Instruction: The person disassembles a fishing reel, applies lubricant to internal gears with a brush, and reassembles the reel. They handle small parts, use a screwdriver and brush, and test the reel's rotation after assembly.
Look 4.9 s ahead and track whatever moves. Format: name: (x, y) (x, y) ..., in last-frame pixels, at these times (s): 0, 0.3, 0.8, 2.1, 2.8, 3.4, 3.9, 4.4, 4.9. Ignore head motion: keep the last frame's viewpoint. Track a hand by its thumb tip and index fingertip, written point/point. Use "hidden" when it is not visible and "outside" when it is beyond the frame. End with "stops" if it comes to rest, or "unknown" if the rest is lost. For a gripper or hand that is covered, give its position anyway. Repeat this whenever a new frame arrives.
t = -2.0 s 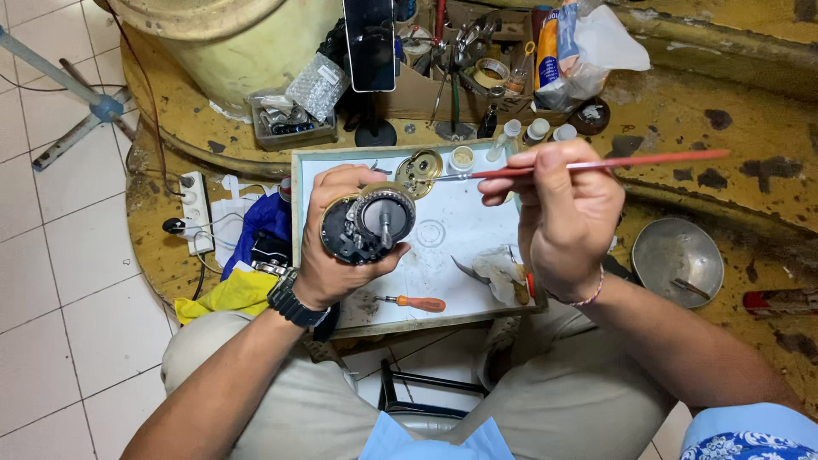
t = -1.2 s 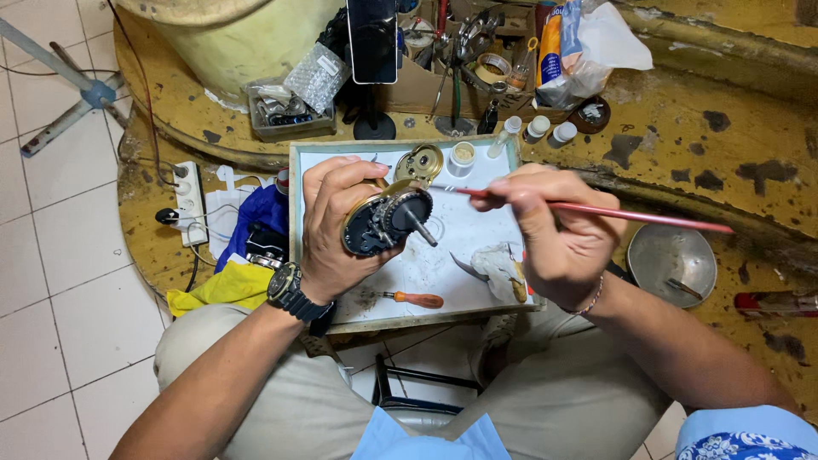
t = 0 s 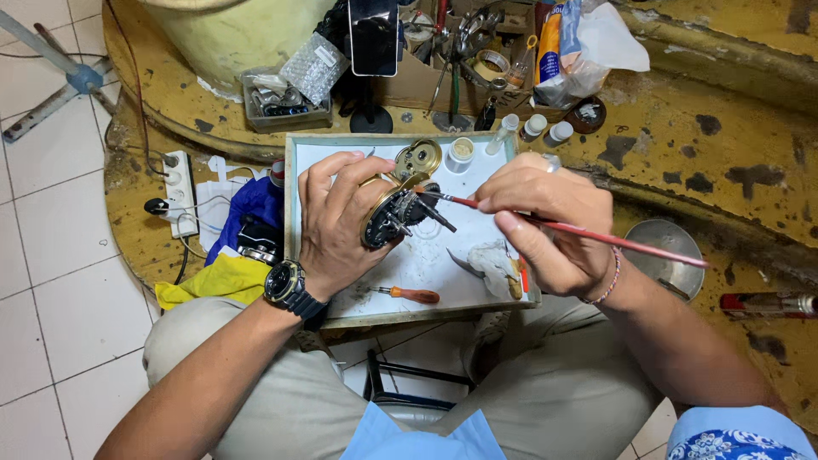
fishing reel body with exposed gears: (394, 212) (398, 214) (399, 215) (391, 209) (392, 210) (385, 204) (386, 204) (385, 201) (380, 194)
thin red paintbrush: (562, 227) (546, 237) (546, 208) (469, 227) (448, 214) (451, 228) (444, 224) (439, 219) (448, 246)
left hand: (406, 213)/(393, 185) (407, 219)/(397, 185) (413, 224)/(399, 186) (411, 238)/(381, 206) (412, 236)/(382, 206) (405, 232)/(371, 199) (406, 231)/(370, 192) (409, 231)/(370, 187) (409, 226)/(366, 179)
right hand: (507, 213)/(489, 211) (490, 225)/(480, 225) (491, 193)/(485, 204) (453, 215)/(444, 219) (439, 196)/(437, 208) (439, 211)/(438, 223) (435, 201)/(434, 210) (424, 199)/(425, 210) (430, 216)/(426, 224)

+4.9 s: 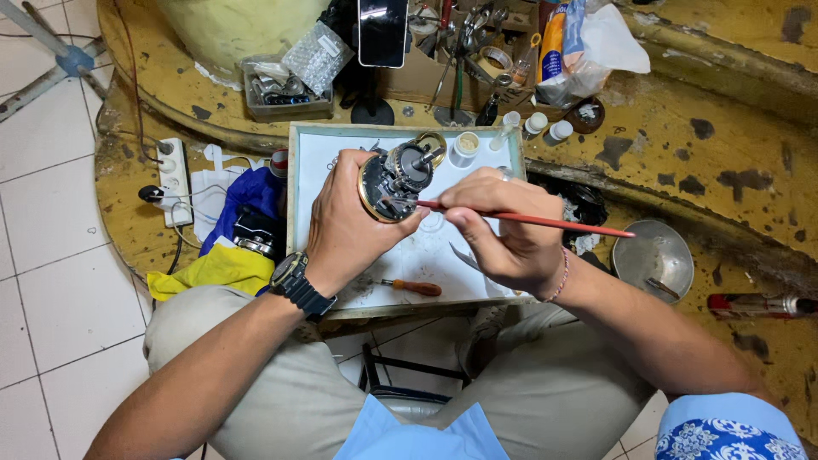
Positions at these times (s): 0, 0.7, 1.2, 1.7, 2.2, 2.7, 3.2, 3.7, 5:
fishing reel body with exposed gears: (392, 183) (324, 160) (293, 179) (265, 204) (265, 205) (276, 203) (373, 212) (406, 224) (400, 232)
thin red paintbrush: (520, 217) (488, 154) (466, 166) (441, 179) stops
left hand: (420, 216)/(378, 167) (375, 183)/(326, 156) (338, 205)/(288, 177) (301, 228)/(252, 205) (298, 230)/(248, 204) (309, 226)/(260, 204) (399, 242)/(357, 194) (428, 257)/(392, 202) (352, 202)/(357, 200)
right hand: (449, 204)/(445, 212) (495, 166)/(489, 147) (442, 173)/(434, 168) (348, 197)/(355, 197) (348, 195)/(350, 193) (339, 199)/(335, 187) (444, 179)/(445, 173) (497, 228)/(491, 225) (476, 216)/(477, 209)

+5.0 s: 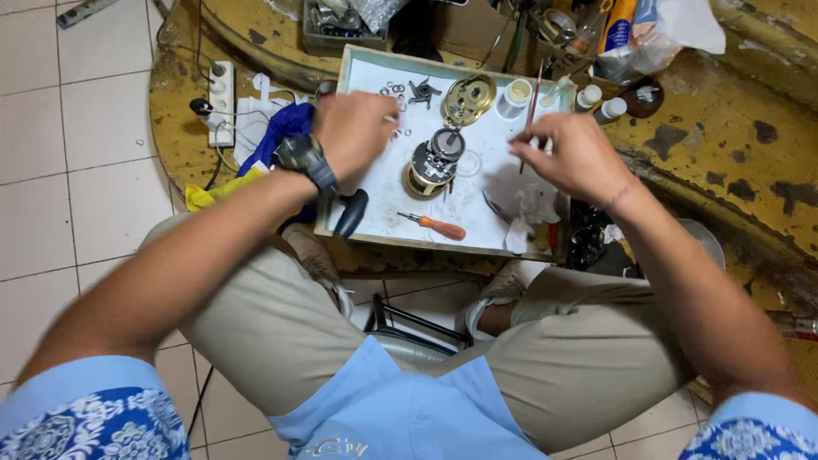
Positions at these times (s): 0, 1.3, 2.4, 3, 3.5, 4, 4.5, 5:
tiny metal reel part: hidden (408, 82) (465, 70) (443, 138) (438, 153) stops
left hand: (391, 126)/(396, 125) (402, 80)/(399, 78) (453, 67)/(460, 51) (422, 129)/(433, 119) (422, 145)/(430, 144) (420, 144)/(431, 146) (422, 150)/(429, 150) (419, 151)/(425, 150)
right hand: (512, 153)/(515, 148) (411, 85)/(412, 68) (476, 72)/(476, 56) (464, 145)/(461, 131) (449, 159)/(445, 154) stops

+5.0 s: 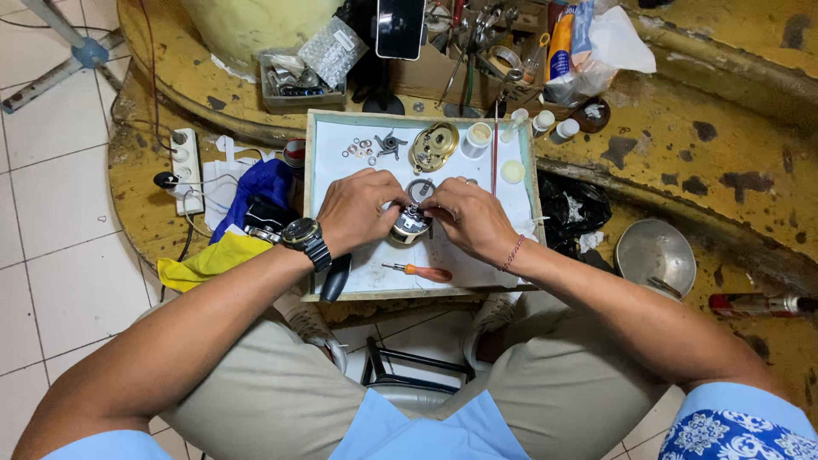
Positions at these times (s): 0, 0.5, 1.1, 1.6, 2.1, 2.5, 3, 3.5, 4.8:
fishing reel body with exposed gears: (410, 220) (410, 220) (410, 220) (410, 220) (410, 220) (410, 220) (410, 220) (415, 212) (382, 211)
left hand: (396, 206)/(401, 205) (388, 204)/(402, 204) (387, 204)/(399, 206) (386, 205)/(400, 205) (339, 142)/(347, 129) (345, 140)/(349, 133) (350, 140)/(354, 147) (439, 237)/(397, 194) (391, 243)/(366, 200)
right hand: (429, 210)/(424, 210) (427, 212)/(423, 212) (432, 218)/(426, 211) (437, 219)/(428, 216) (532, 141)/(528, 129) (530, 139)/(526, 129) (525, 140)/(522, 131) (465, 149)/(428, 134) (449, 154)/(421, 107)

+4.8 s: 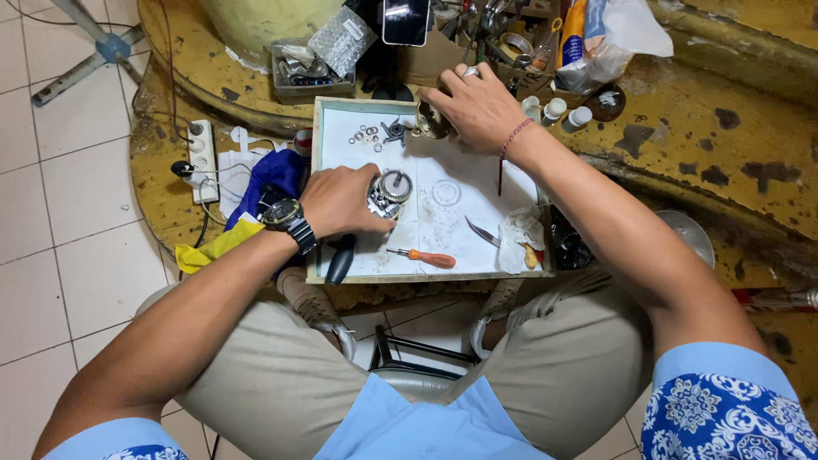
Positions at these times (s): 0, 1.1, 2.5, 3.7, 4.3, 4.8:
gold reel side cover: (433, 118) (467, 121) (453, 114) (418, 102) (421, 101) (425, 101)
screwdriver with yellowish wooden handle: (530, 257) (530, 257) hidden (490, 136) (478, 127) (480, 128)
left hand: (394, 226)/(371, 184) (465, 163)/(467, 59) (437, 70)/(484, 86) (435, 121)/(441, 75) (440, 124)/(440, 73) (446, 125)/(443, 74)
right hand: (454, 139)/(425, 91) (464, 150)/(465, 81) (519, 256)/(526, 227) (472, 138)/(470, 134) (468, 127)/(462, 136) (467, 125)/(461, 135)

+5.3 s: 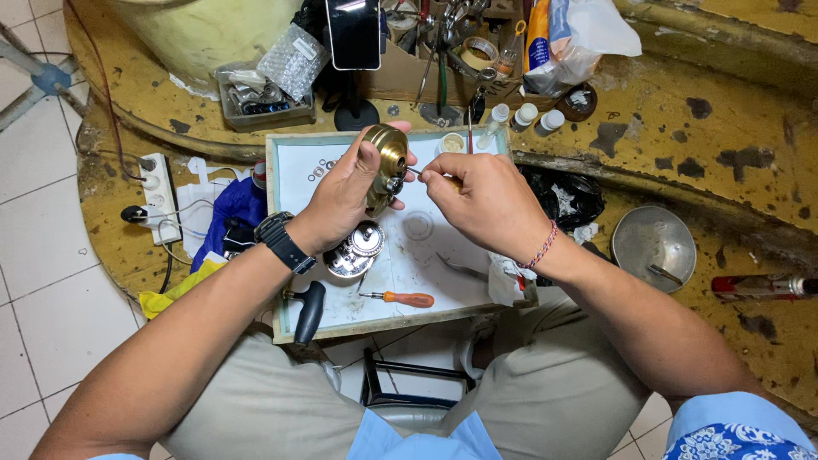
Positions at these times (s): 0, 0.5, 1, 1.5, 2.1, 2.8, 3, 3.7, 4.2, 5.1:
gold reel side cover: (383, 166) (390, 170) (393, 174) (394, 178) (390, 179) (387, 180) (389, 178) (389, 178) (388, 175) (391, 183)
screwdriver with yellowish wooden handle: (445, 180) (444, 177) (440, 180) (440, 140) (424, 133) (427, 136) (429, 135) (425, 135) (429, 135) (429, 144)
left hand: (367, 139)/(407, 128) (375, 132)/(415, 144) (379, 128)/(417, 158) (372, 130)/(418, 149) (366, 133)/(416, 154) (366, 132)/(414, 152) (366, 130)/(413, 150) (367, 132)/(408, 145) (363, 132)/(396, 143) (369, 139)/(402, 156)
right hand: (431, 176)/(425, 186) (428, 176)/(423, 188) (428, 178)/(440, 190) (413, 163)/(454, 119) (426, 128)/(423, 101) (446, 124)/(420, 89) (428, 127)/(424, 95) (425, 128)/(421, 95) (416, 141)/(419, 106) (418, 145)/(419, 108)

